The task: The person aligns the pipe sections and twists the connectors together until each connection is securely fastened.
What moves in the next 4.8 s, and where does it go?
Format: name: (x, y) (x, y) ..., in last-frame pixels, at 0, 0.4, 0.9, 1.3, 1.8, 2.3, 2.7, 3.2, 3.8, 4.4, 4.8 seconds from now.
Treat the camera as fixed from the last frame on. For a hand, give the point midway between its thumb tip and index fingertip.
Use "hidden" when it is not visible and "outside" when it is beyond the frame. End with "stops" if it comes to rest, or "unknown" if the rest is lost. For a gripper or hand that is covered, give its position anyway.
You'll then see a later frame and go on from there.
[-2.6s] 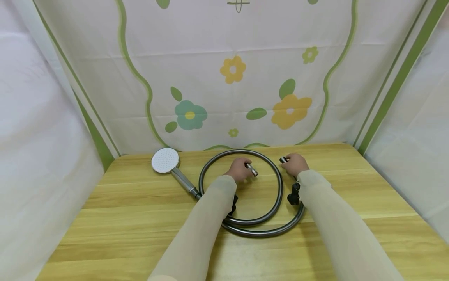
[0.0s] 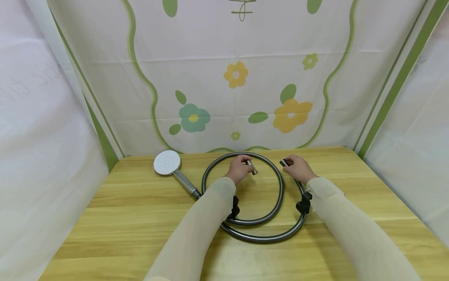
small metal valve connector: (251, 167) (250, 165) (247, 163) (247, 159) (248, 154) (250, 153) (251, 153) (252, 151) (252, 150) stops
left hand: (255, 165) (253, 163) (250, 159) (249, 154) (249, 149) (252, 149) (254, 149) (254, 147) (254, 145) (255, 143) (256, 142)
right hand: (285, 165) (285, 164) (284, 162) (282, 160) (279, 158) (276, 158) (276, 157) (275, 158) (273, 159) (271, 157) (270, 157)

